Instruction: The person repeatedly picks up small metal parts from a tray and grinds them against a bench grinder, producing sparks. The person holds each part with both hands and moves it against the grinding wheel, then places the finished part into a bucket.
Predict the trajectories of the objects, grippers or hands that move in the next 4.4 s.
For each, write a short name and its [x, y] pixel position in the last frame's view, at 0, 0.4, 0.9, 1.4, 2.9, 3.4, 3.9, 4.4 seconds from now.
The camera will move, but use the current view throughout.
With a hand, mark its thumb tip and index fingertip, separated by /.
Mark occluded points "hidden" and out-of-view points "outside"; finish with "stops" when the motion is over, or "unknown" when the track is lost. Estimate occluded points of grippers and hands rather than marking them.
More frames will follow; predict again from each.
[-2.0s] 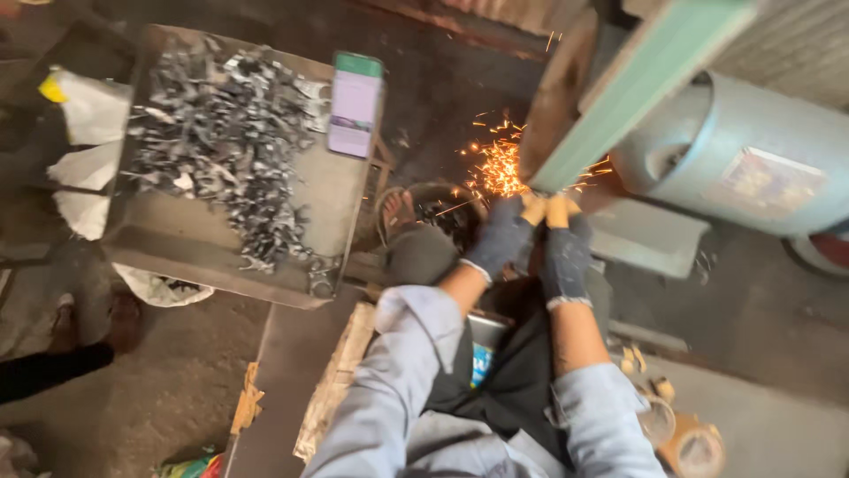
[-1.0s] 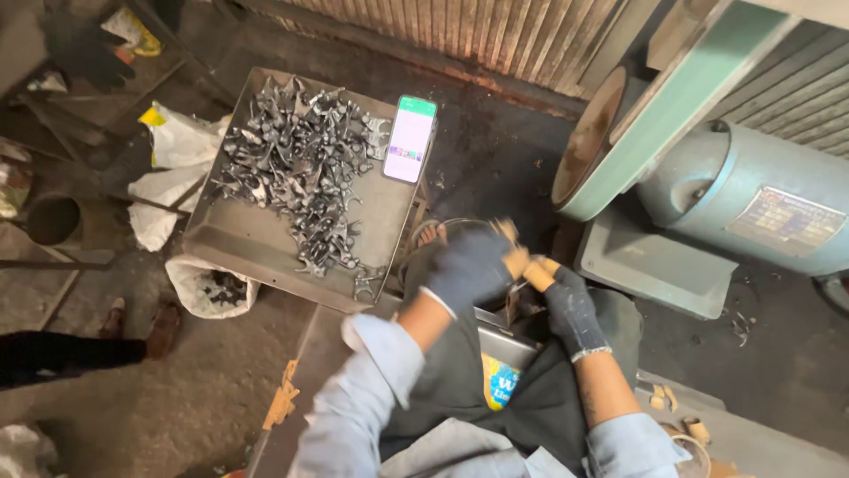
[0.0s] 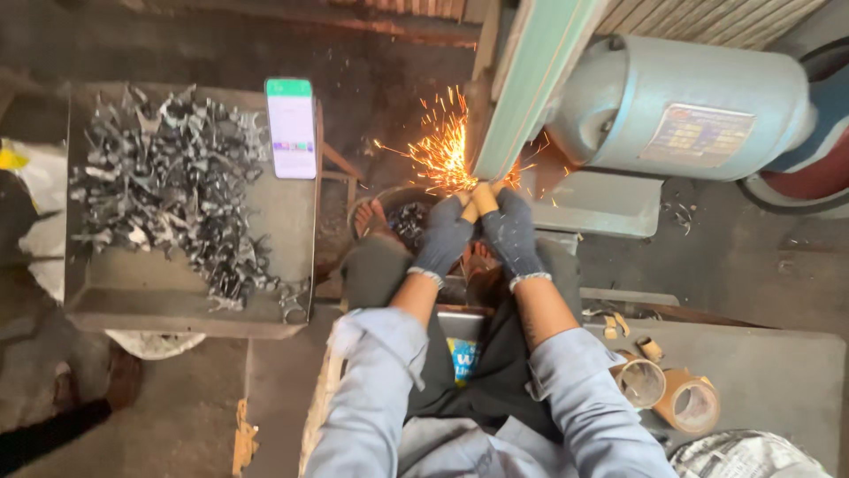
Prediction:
small forked metal part: [476, 185] [477, 182] [466, 181] [494, 199] [492, 230] [482, 191] [483, 198] [506, 200]
left hand: [476, 206]/[478, 196] [477, 196]/[471, 192] [465, 187]/[471, 183] [489, 222]/[485, 198] [499, 254]/[502, 221] [484, 199]/[493, 198] [490, 231]/[493, 212] [498, 218]/[494, 228]
right hand: [480, 189]/[480, 199] [493, 184]/[473, 183] [476, 186]/[465, 188] [495, 217]/[491, 201] [499, 251]/[482, 225] [470, 209]/[472, 214] [482, 204]/[472, 200] [507, 205]/[499, 198]

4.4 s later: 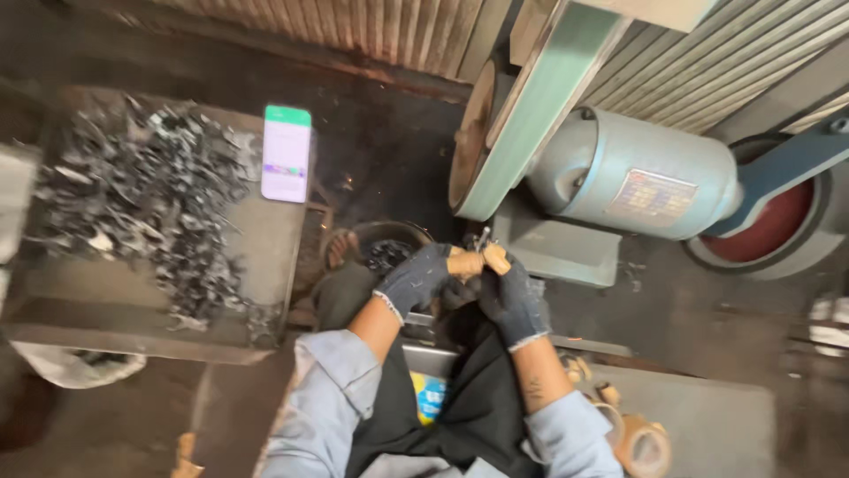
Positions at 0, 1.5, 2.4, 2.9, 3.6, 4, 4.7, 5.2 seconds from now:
small forked metal part: hidden [453, 289] [481, 227] [498, 231] [463, 224] [457, 224] [450, 222] [456, 266]
left hand: [474, 260]/[470, 269] [457, 300]/[445, 284] [479, 229]/[478, 229] [491, 247]/[489, 235] [461, 241]/[454, 240] [453, 240]/[441, 236] [449, 229]/[445, 223] [459, 284]/[453, 260]
right hand: [484, 248]/[477, 241] [466, 305]/[453, 273] [485, 237]/[474, 232] [499, 236]/[500, 224] [466, 226]/[465, 230] [469, 223]/[453, 222] [461, 226]/[450, 226] [456, 266]/[454, 266]

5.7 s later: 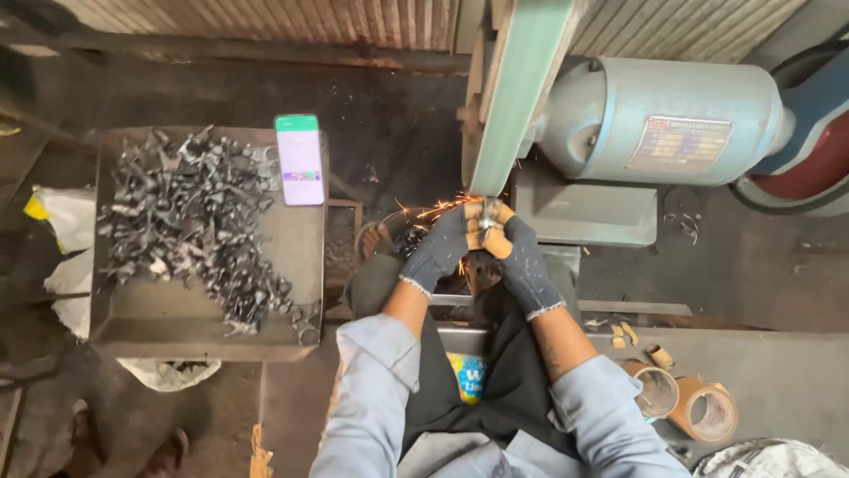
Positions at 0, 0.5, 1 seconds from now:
small forked metal part: [486, 218] [486, 245] [501, 237]
left hand: [490, 229]/[498, 210] [489, 275]/[477, 230] [496, 263]/[494, 233]
right hand: [482, 221]/[473, 211] [485, 259]/[480, 241] [500, 251]/[480, 251]

